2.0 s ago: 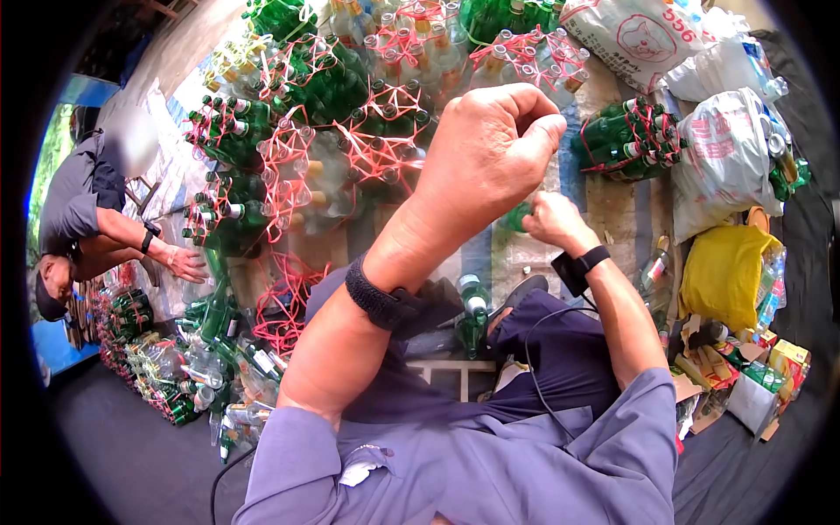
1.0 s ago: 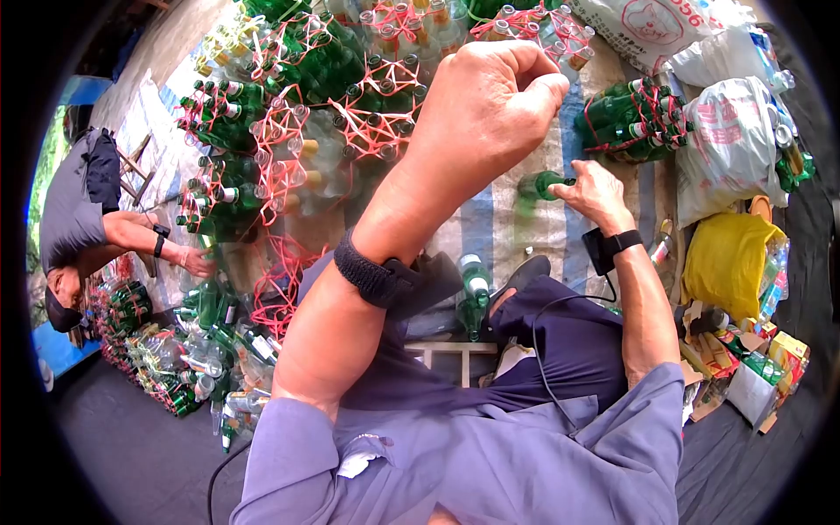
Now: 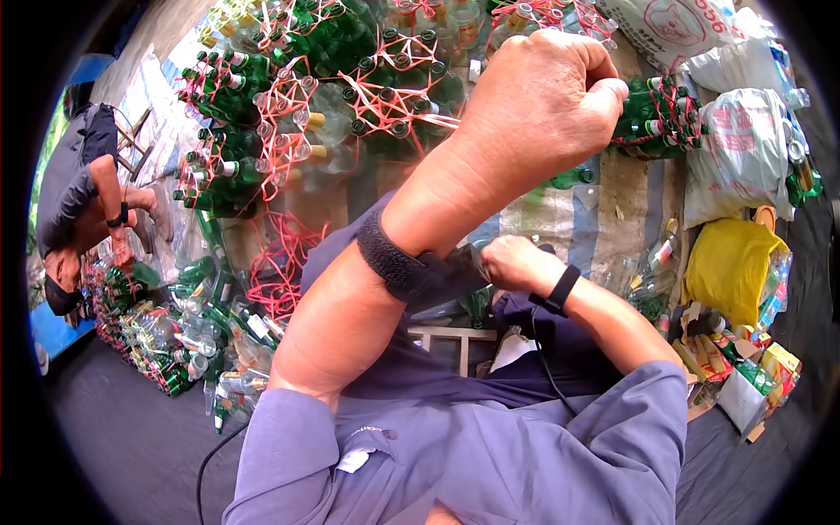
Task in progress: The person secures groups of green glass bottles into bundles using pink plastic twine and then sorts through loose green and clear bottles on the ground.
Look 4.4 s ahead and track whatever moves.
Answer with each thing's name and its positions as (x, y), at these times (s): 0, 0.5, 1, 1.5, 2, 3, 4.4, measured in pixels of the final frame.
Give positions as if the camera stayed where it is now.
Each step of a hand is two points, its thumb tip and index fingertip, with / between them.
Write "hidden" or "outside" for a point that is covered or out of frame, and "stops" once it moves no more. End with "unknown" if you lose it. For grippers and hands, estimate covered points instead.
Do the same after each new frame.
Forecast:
left hand: (613, 87)/(601, 91) (613, 91)/(598, 90) (613, 98)/(600, 99) (611, 101)/(600, 100) (612, 100)/(604, 100) (605, 99)/(594, 99) (616, 110)/(603, 109)
right hand: (492, 268)/(497, 263) (532, 176)/(540, 177) (534, 165)/(538, 160) (504, 212)/(523, 205) (474, 321)/(479, 317) (503, 187)/(500, 177) (502, 186)/(506, 161)

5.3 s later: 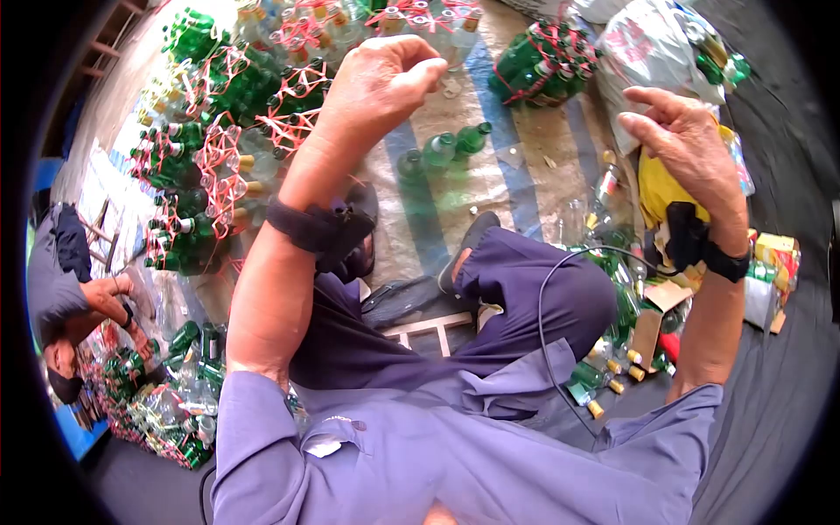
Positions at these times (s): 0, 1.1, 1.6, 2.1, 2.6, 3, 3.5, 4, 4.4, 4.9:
green glass bottle: (587, 375) (587, 375) (587, 375) (587, 375) (587, 375) (587, 375) (587, 375) (587, 375) (587, 375) (575, 361)
clear bottle with yellow label: hidden (597, 348) (597, 348) (597, 348) (597, 348) (592, 343) (578, 342) (561, 340) (553, 341) (554, 346)
left hand: (439, 60)/(436, 67) (455, 114)/(445, 114) (447, 154)/(447, 151) (410, 172)/(413, 174) (430, 163)/(430, 161) (428, 162)/(427, 162) (437, 166)/(436, 164) stops
right hand: (626, 119)/(626, 97) (511, 359)/(508, 358) (525, 360)/(521, 361) (552, 350)/(547, 351) (584, 341)/(589, 353) (585, 333)/(580, 344) (568, 333)/(566, 349) (547, 331)/(547, 343) (547, 340)/(550, 351) (543, 352)/(535, 362)

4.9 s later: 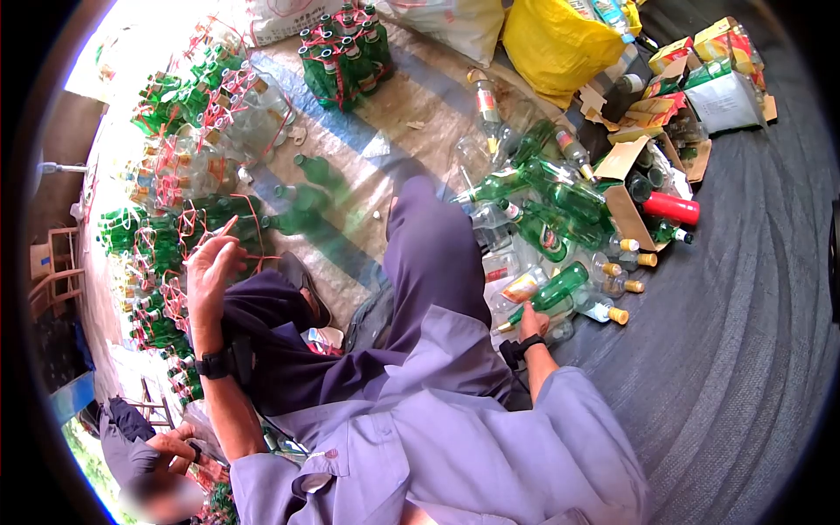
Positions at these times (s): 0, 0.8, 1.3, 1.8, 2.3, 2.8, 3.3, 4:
green glass bottle: (555, 290) (556, 291) (561, 297) (553, 300) (543, 288) (488, 172) (316, 196) (289, 241)
left hand: (230, 241)/(237, 237) (236, 239)/(242, 237) (237, 243)/(244, 239) (232, 250)/(240, 244) (227, 251)/(234, 246) (193, 216)/(205, 210) (232, 211)/(236, 206) (222, 206)/(227, 201)
right hand: (527, 297)/(530, 310) (531, 298)/(535, 310) (540, 302)/(539, 307) (534, 309)/(534, 316) (527, 304)/(524, 311) (513, 216)/(521, 229) (349, 174)/(361, 164) (297, 226)/(303, 220)

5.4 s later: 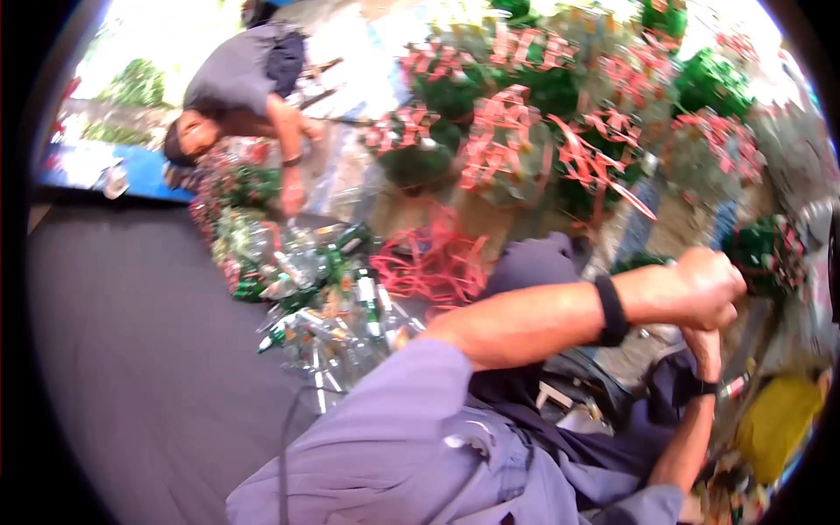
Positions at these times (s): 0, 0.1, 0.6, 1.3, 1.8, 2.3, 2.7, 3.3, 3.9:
green glass bottle: hidden hidden (702, 284) (688, 285) (688, 284) hidden hidden hidden (682, 283)
left hand: (724, 309)/(714, 298) (730, 303)/(721, 289) (738, 275)/(732, 264) (741, 278)/(735, 268) (723, 278)/(718, 265) (658, 275)/(664, 258) (659, 273)/(659, 258) (657, 265)/(656, 256) (653, 264)/(652, 253)
right hand: (681, 313)/(688, 298) (693, 307)/(699, 303) (705, 288)/(722, 274) (702, 282)/(705, 287) (702, 287)/(707, 282) (678, 276)/(688, 268) (676, 273)/(685, 275) (673, 276)/(680, 278) (690, 291)/(694, 268)

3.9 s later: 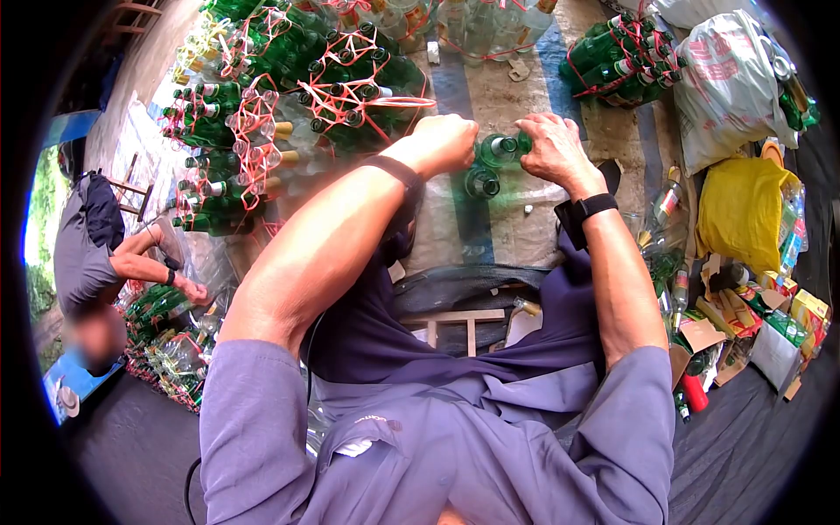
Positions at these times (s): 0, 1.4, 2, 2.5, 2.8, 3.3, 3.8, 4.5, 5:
left hand: (465, 149)/(459, 138) (460, 148)/(459, 132) (496, 195)/(486, 165) (493, 193)/(484, 185) (478, 191)/(471, 183) (475, 198)/(469, 188) (480, 208)/(473, 181) (488, 177)/(490, 144) (407, 263)/(412, 235)
right hand: (532, 147)/(522, 121) (542, 146)/(551, 137) (571, 153)/(589, 147) (567, 158)/(584, 152) (565, 158)/(581, 155) (563, 165)/(577, 161) (569, 164)/(583, 160) (601, 165)/(608, 158) (690, 263)/(695, 262)

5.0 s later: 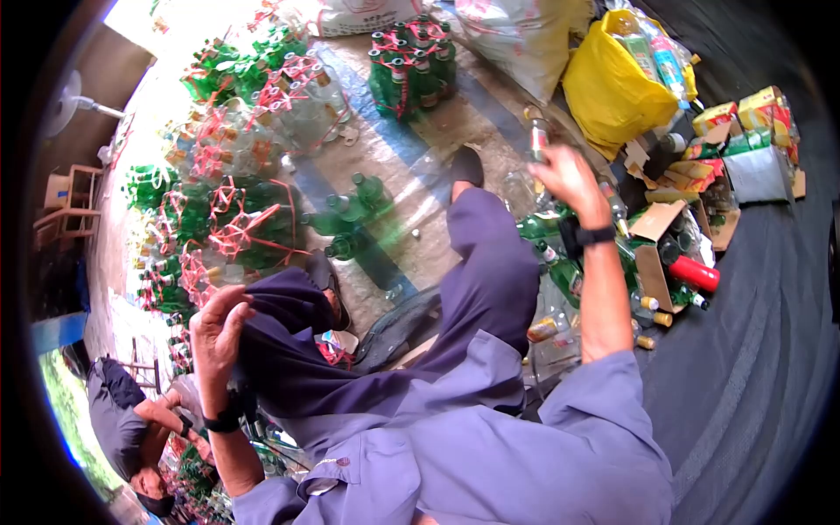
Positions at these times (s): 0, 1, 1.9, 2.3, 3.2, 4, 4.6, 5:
green bottle with label: hidden (576, 265) (558, 223) (474, 194) (357, 229) stops
left hand: (242, 301)/(244, 286) (332, 221)/(331, 206) (272, 191)/(284, 186) (266, 177)/(279, 174) (266, 184)/(275, 180) (282, 179)/(290, 176) (296, 182)/(301, 178) (313, 183)/(315, 176)
right hand: (529, 169)/(543, 163) (552, 263)/(557, 264) (559, 230)/(569, 226) (474, 175)/(482, 176) (345, 228)/(350, 219) (349, 217)/(366, 209) (551, 207)/(564, 196) (561, 254)/(567, 246)

